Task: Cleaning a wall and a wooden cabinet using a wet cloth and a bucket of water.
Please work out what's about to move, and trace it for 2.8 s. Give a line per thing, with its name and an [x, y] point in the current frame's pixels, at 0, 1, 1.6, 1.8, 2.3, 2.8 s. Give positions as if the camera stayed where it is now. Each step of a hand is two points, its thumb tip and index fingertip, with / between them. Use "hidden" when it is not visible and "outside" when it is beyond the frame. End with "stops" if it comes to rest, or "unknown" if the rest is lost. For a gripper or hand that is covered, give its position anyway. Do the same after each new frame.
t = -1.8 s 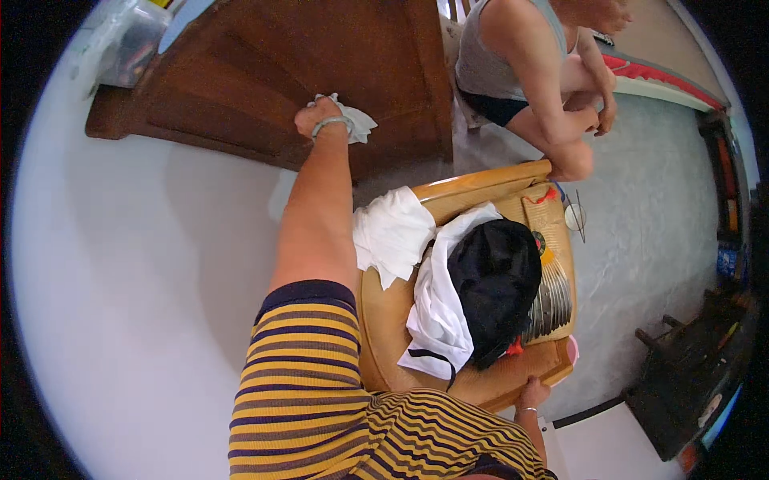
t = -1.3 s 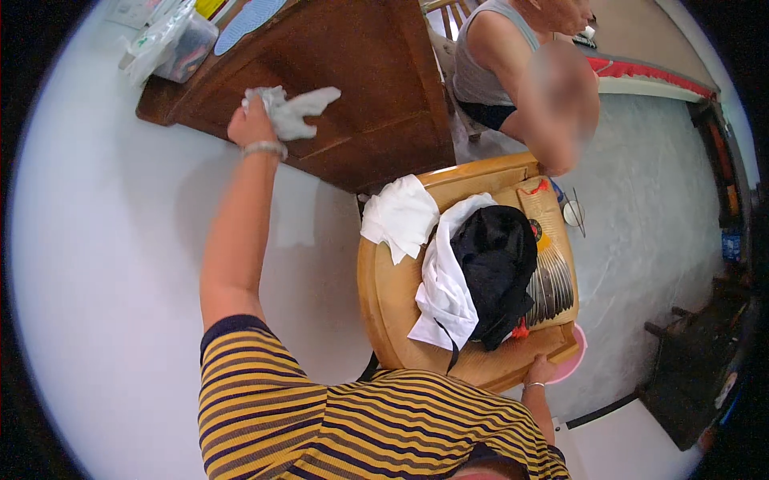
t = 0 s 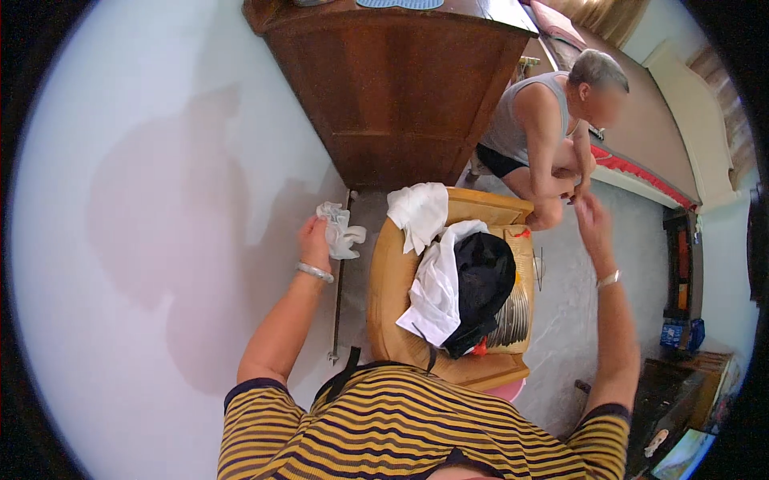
light gray cleaning cloth: [340, 232] [339, 105] [300, 53] [313, 52] [312, 65] [316, 70]
left hand: [327, 213]/[333, 208] [332, 88]/[327, 83] [314, 53]/[301, 42] [322, 57]/[313, 49] [305, 46]/[293, 45] [297, 46]/[291, 51]
right hand: [580, 203]/[584, 193] [492, 2]/outside [496, 4]/outside [498, 3]/outside [502, 6]/outside [507, 7]/outside

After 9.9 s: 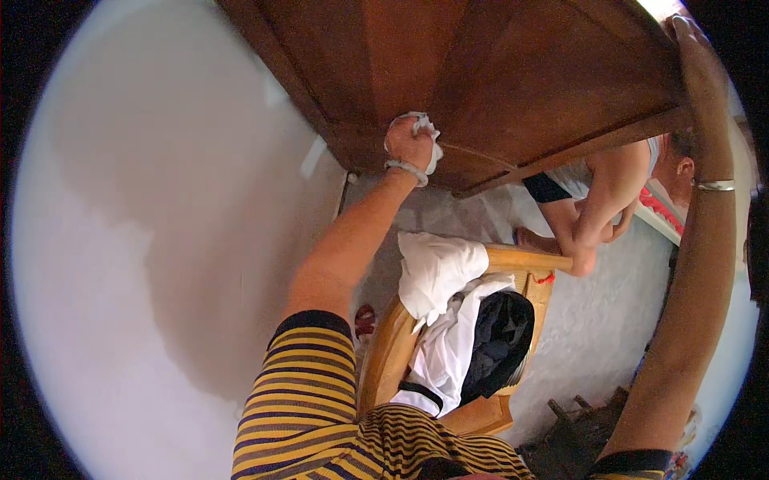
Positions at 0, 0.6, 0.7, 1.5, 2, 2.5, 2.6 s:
light gray cleaning cloth: [425, 136] [499, 35] [491, 48] [438, 26] outside outside outside
left hand: [424, 128]/[422, 121] outside [481, 13]/[481, 4] [418, 19]/outside [509, 8]/outside outside outside
right hand: [675, 17]/[667, 16] [674, 32]/[673, 26] [673, 34]/[671, 30] [680, 37]/[679, 33] [678, 30]/[678, 34] [686, 38]/[682, 35] [687, 38]/[683, 35]

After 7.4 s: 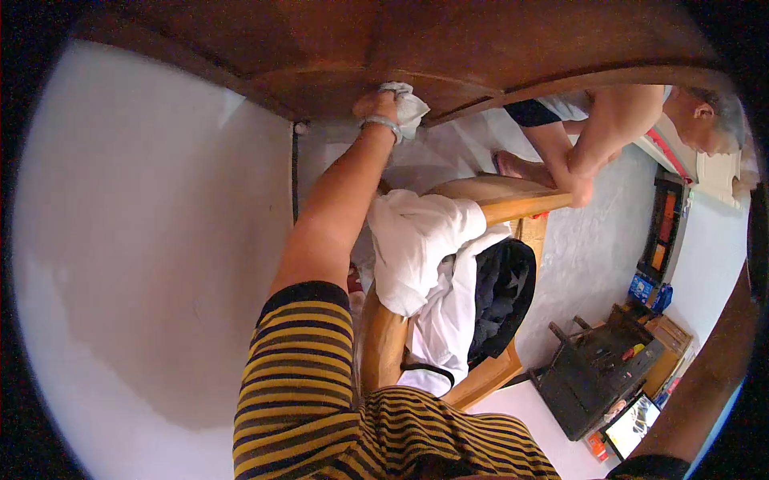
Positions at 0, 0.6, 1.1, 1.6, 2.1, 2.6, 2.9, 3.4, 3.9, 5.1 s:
light gray cleaning cloth: [407, 108] [475, 115] [391, 136] [359, 283] [346, 320] [333, 304] [335, 306] [315, 284] [317, 295] [346, 317]
left hand: [403, 90]/[407, 96] [490, 96]/[491, 97] [382, 115]/[396, 115] [344, 265]/[350, 262] [343, 314]/[343, 302] [334, 311]/[332, 301] [337, 316]/[334, 305] [324, 287]/[326, 279] [333, 298]/[340, 293] [347, 311]/[350, 306]

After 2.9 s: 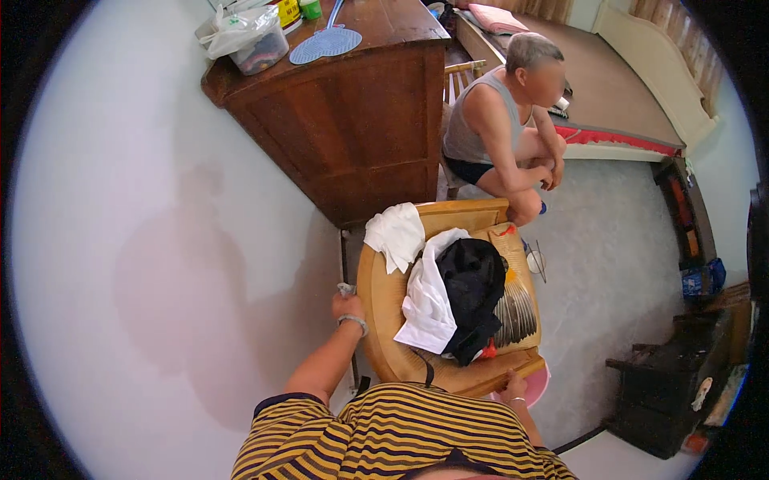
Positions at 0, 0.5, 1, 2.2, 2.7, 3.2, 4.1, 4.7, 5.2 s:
light gray cleaning cloth: [346, 289] [336, 287] [337, 289] [357, 307] [350, 287] [347, 284] [325, 283] [311, 254] [338, 248]
light wooden armchair with clothes on it: [449, 296] [444, 297] [446, 301] [451, 307] [448, 302] [447, 298] [451, 300] [436, 282] [436, 279]
left hand: [347, 293]/[347, 292] [341, 287]/[344, 288] [347, 291]/[353, 293] [356, 299]/[360, 301] [353, 277]/[356, 281] [356, 270]/[359, 269] [332, 269]/[336, 272] [314, 239]/[319, 244] [345, 237]/[347, 243]
right hand: [514, 365]/[510, 367] [507, 366]/[510, 364] [509, 371]/[511, 370] [492, 383]/[503, 381] [455, 397]/[484, 399] [450, 391]/[479, 397] [463, 395]/[490, 396] [371, 306]/[393, 288] [369, 301]/[386, 288]

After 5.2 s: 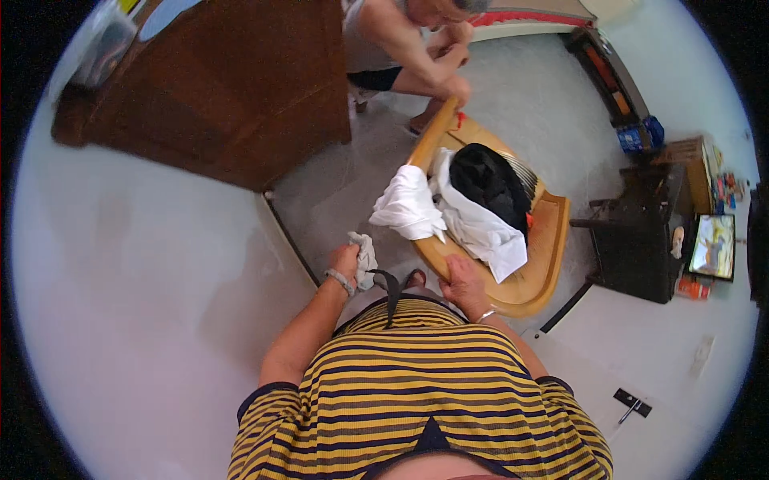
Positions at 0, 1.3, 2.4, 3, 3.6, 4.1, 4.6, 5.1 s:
light gray cleaning cloth: [363, 257] [383, 231] [398, 227] [403, 224] stops
left hand: [359, 242]/[365, 245] [410, 228]/[384, 240] [418, 225]/[392, 231] [420, 223]/[397, 231] [420, 225]/[397, 232] [421, 224]/[397, 231] [417, 222]/[390, 226] [418, 221]/[395, 224]
right hand: [445, 278]/[451, 256] [536, 280]/[556, 272] [544, 274]/[555, 262] [544, 273]/[555, 261] [544, 271]/[554, 260] [545, 271]/[553, 261] [540, 266]/[544, 258] [544, 271]/[555, 259]

